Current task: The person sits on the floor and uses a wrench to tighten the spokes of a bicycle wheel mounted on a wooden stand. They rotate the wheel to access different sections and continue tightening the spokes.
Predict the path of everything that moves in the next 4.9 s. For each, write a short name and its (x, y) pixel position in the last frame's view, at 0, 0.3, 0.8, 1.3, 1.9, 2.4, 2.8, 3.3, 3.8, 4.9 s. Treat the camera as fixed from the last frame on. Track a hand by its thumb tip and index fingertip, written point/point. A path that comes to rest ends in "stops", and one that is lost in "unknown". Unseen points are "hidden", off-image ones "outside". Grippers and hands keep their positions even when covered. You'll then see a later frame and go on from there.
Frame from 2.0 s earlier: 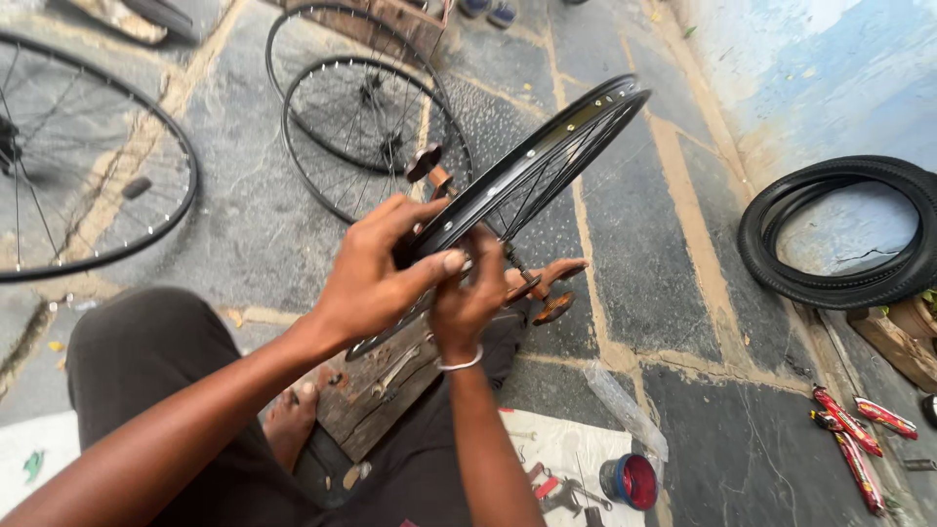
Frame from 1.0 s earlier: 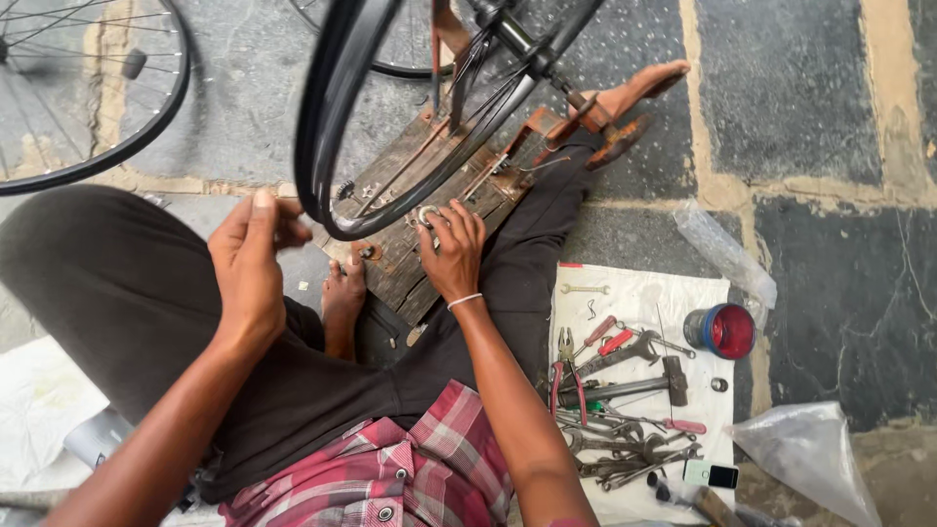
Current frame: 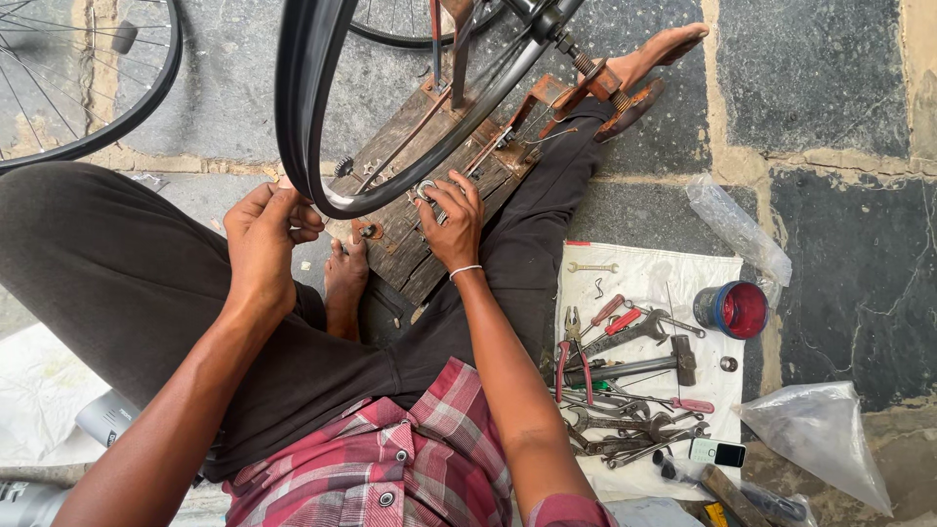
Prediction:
black spoked bicycle wheel: (454, 51) (453, 52) (454, 55) (450, 57) (456, 59) (448, 62) (449, 61) (451, 61) (477, 35) (427, 11)
round metal spoke wrench: (426, 190) (426, 190) (425, 192) (426, 191) (427, 192) (428, 191) (429, 191) (428, 191) (439, 194) (398, 180)
left hand: (289, 188)/(305, 201) (289, 188)/(310, 202) (358, 220)/(337, 189) (357, 213)/(337, 191) (327, 205)/(306, 179) (339, 207)/(294, 164) (347, 215)/(321, 183) (362, 220)/(341, 205) (301, 227)/(252, 176) (339, 205)/(310, 121)
right hand: (421, 201)/(426, 191) (421, 202)/(425, 192) (420, 204)/(425, 194) (420, 202)/(426, 192) (421, 203)/(427, 194) (423, 202)/(428, 192) (423, 202)/(428, 191) (422, 203)/(428, 193) (431, 207)/(440, 194) (356, 152)/(315, 70)

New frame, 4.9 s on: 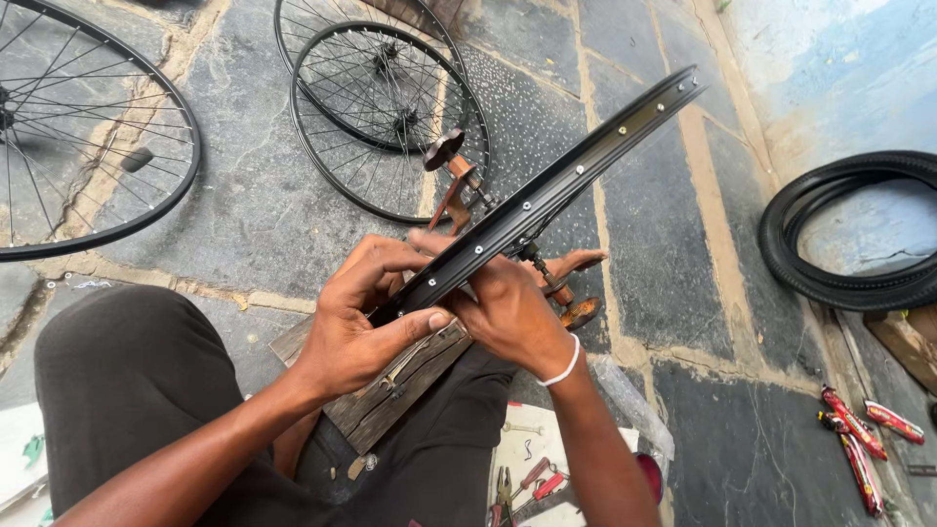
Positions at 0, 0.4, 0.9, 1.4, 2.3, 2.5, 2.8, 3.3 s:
black spoked bicycle wheel: (520, 234) (515, 231) (526, 231) (514, 239) (481, 218) (464, 229) (490, 235) (511, 234)
round metal spoke wrench: (430, 310) (448, 298) (457, 297) (437, 342) (419, 382) (417, 393) (415, 379) (407, 377)
left hand: (439, 319)/(430, 267) (441, 318)/(428, 252) (448, 312)/(440, 249) (569, 198)/(556, 138) (374, 172)/(366, 185) (361, 263)/(341, 269) (359, 297)/(352, 299) (390, 301)/(365, 300)
right hand: (441, 289)/(431, 240) (415, 265)/(438, 250) (445, 293)/(463, 258) (555, 222)/(552, 217) (418, 381)/(416, 384) (415, 393)/(413, 396) (414, 384)/(413, 385) (410, 380)/(407, 382)

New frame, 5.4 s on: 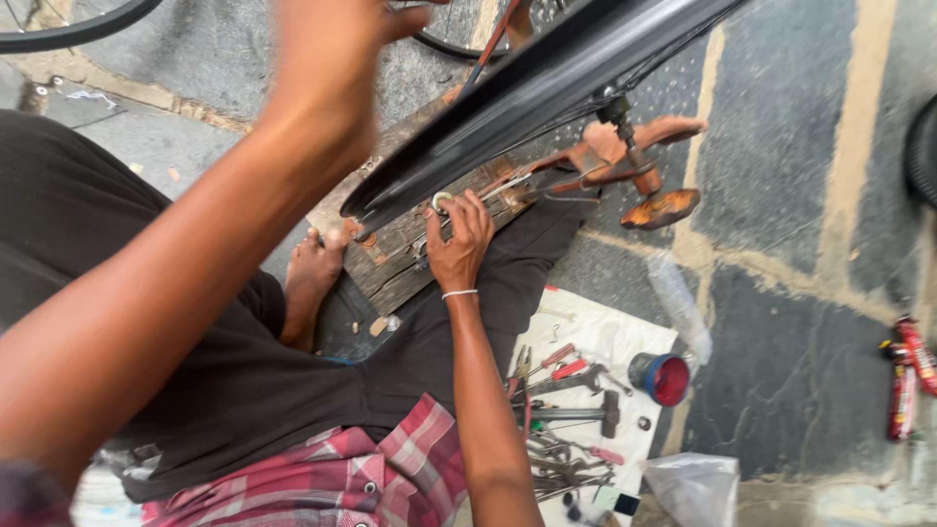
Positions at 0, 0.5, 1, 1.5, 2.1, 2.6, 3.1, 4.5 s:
black spoked bicycle wheel: (571, 73) (522, 90) (503, 96) (506, 91) (506, 93) (511, 97) (540, 109) (762, 139)
round metal spoke wrench: (442, 202) (437, 203) (435, 200) (434, 199) (435, 198) (436, 199) (438, 201) (700, 141)
left hand: outside (292, 170)/(299, 171) (315, 180)/(320, 178) (320, 213)/(326, 185) (371, 239)/(353, 210) (371, 229)/(352, 220) (213, 242)/(193, 143) (704, 155)/(690, 27)
right hand: (432, 212)/(442, 203) (427, 213)/(435, 200) (425, 211)/(434, 199) (425, 210)/(434, 197) (427, 208)/(435, 195) (427, 209)/(436, 196) (429, 211)/(437, 199) (679, 76)/(726, 50)

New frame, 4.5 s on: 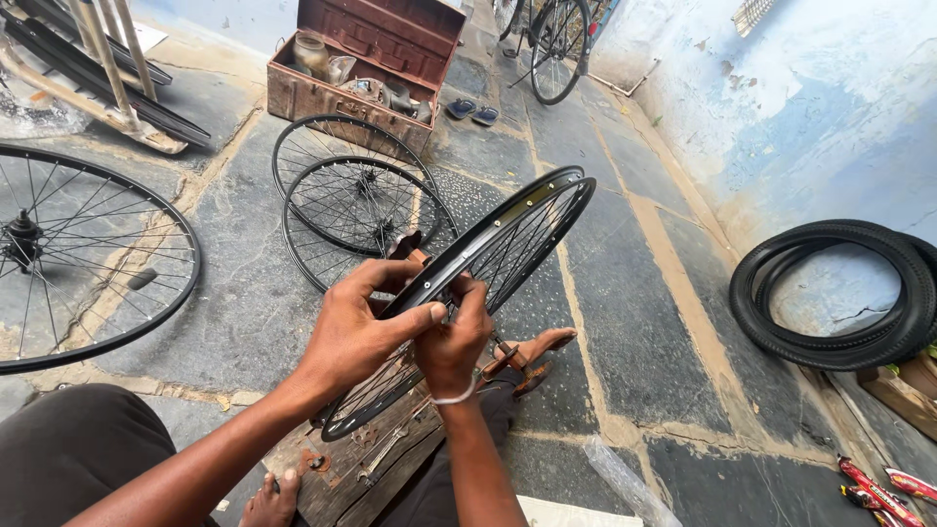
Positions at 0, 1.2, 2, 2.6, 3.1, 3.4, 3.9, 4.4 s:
black spoked bicycle wheel: (461, 300) (443, 267) (358, 359) (338, 368) stops
round metal spoke wrench: (449, 310) (429, 396) (367, 416) stops
left hand: (436, 310)/(419, 272) (309, 308)/(334, 310) (266, 404)/(270, 411) (276, 403)/(274, 410) (278, 404)/(276, 411) (279, 409)/(277, 413) (309, 421)/(302, 398) (311, 419)/(301, 406)
right hand: (421, 288)/(445, 277) (419, 397)/(425, 396) (362, 424)/(367, 415) stops

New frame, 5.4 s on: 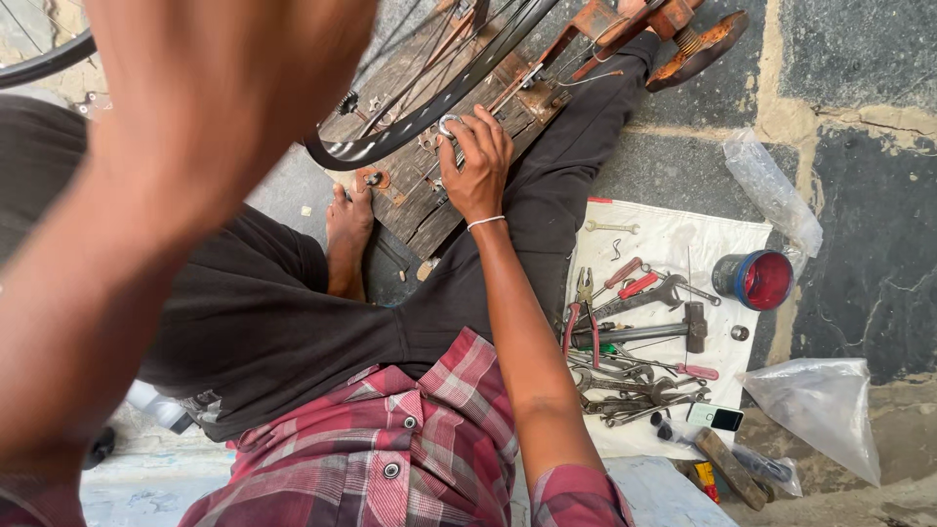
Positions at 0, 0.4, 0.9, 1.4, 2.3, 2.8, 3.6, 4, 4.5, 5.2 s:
black spoked bicycle wheel: (425, 59) (395, 60) (410, 57) outside outside outside outside outside outside outside
round metal spoke wrench: (449, 126) (451, 128) (457, 135) (385, 83) outside outside (632, 83) (515, 197) (498, 189) (500, 183)
left hand: (341, 3)/outside (360, 170)/(333, 128) (312, 148)/(290, 120) (359, 149)/outside outside outside unknown
right hand: (444, 139)/(450, 126) (446, 141)/(451, 127) (452, 147)/(457, 133) (385, 112)/(383, 69) outside outside (613, 116)/(616, 99) (525, 206)/(517, 201) (508, 195)/(500, 191) (509, 187)/(499, 188)

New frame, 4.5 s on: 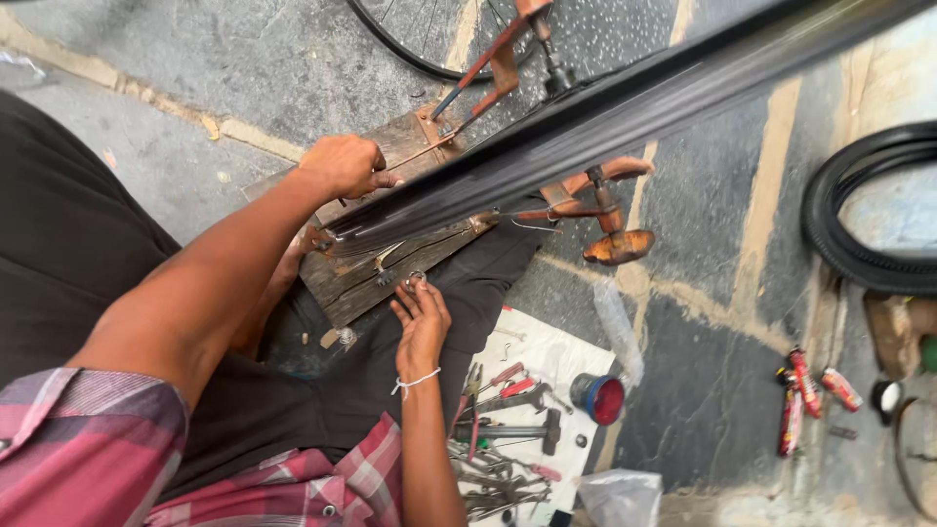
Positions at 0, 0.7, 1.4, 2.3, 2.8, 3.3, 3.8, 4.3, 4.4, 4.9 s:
black spoked bicycle wheel: (578, 132) (579, 128) (574, 131) (561, 129) (564, 123) (561, 118) (565, 123) (582, 118) (576, 124) (667, 150)
round metal spoke wrench: (416, 280) (419, 276) (410, 261) (351, 271) (349, 279) (353, 276) (350, 265) (361, 284) (391, 288) (588, 202)
left hand: (399, 184)/(372, 177) (410, 188)/(365, 188) (403, 188)/(369, 184) (399, 190)/(363, 185) (398, 184)/(366, 181) (398, 184)/(367, 180) (396, 183)/(370, 178) (401, 172)/(391, 155) (423, 120)/(406, 116) (660, 10)/outside
right hand: (424, 288)/(416, 281) (427, 282)/(417, 279) (405, 266)/(407, 261) (333, 238)/(347, 236) (323, 247)/(349, 273) (326, 236)/(359, 277) (342, 244)/(353, 243) (340, 281)/(354, 291) (383, 286)/(381, 288) (562, 214)/(604, 177)

